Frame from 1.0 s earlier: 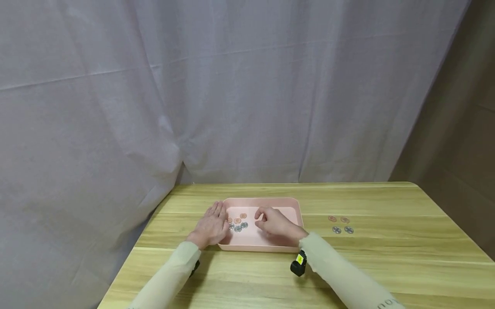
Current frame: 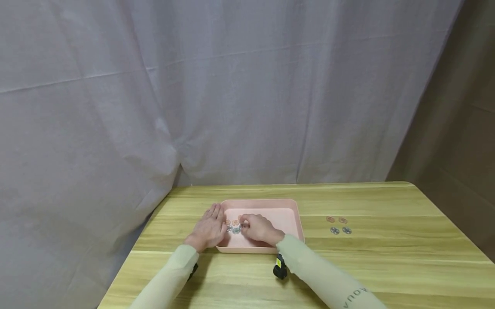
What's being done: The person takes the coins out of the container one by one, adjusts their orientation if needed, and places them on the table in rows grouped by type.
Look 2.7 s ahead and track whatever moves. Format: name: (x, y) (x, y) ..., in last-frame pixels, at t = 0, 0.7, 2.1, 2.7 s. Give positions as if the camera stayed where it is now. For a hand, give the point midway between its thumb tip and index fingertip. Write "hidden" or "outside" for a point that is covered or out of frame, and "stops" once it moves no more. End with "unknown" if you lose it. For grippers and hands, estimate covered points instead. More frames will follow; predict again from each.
silver coin: (242, 227) (243, 228) (253, 226) (273, 222)
right hand: (249, 226) (251, 228) (262, 227) (279, 218)

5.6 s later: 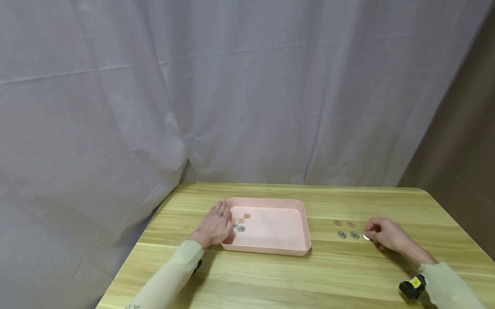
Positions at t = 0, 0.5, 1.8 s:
right hand: (372, 234) (373, 230) (330, 207)

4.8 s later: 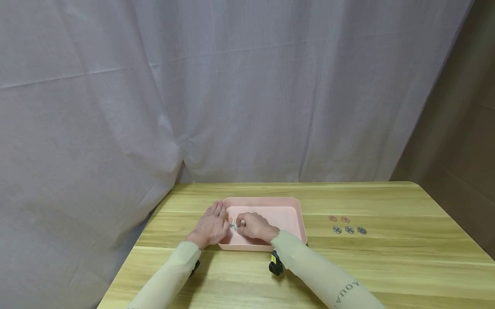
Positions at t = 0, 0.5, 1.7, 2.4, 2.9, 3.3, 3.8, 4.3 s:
silver coin: (237, 228) (240, 228) (261, 218) (290, 214) (312, 215) (333, 218) (356, 223) (370, 229)
right hand: (247, 228) (249, 229) (268, 216) (299, 212) (321, 213) (342, 217) (365, 221) (379, 226)

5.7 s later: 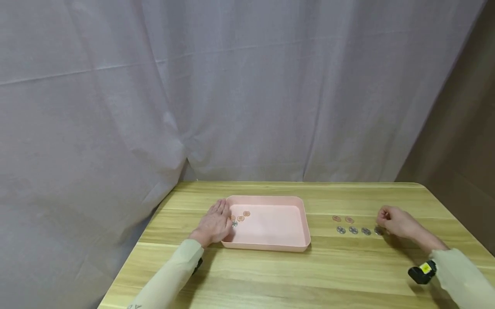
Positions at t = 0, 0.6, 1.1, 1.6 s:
right hand: (385, 220) (361, 209) (343, 203) (324, 201)

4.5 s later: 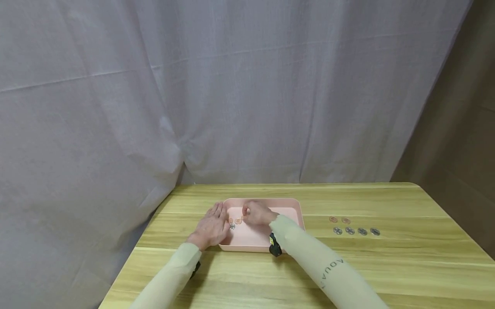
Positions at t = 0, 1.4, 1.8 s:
copper coin: (244, 216) (252, 216) (261, 215)
right hand: (253, 217) (260, 217) (268, 215)

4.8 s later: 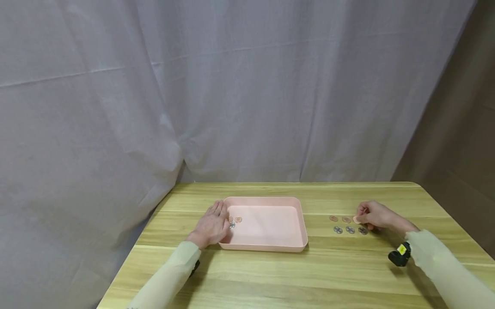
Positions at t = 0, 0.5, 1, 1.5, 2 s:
right hand: (364, 218) (366, 218) (364, 210) (347, 205) (327, 202)

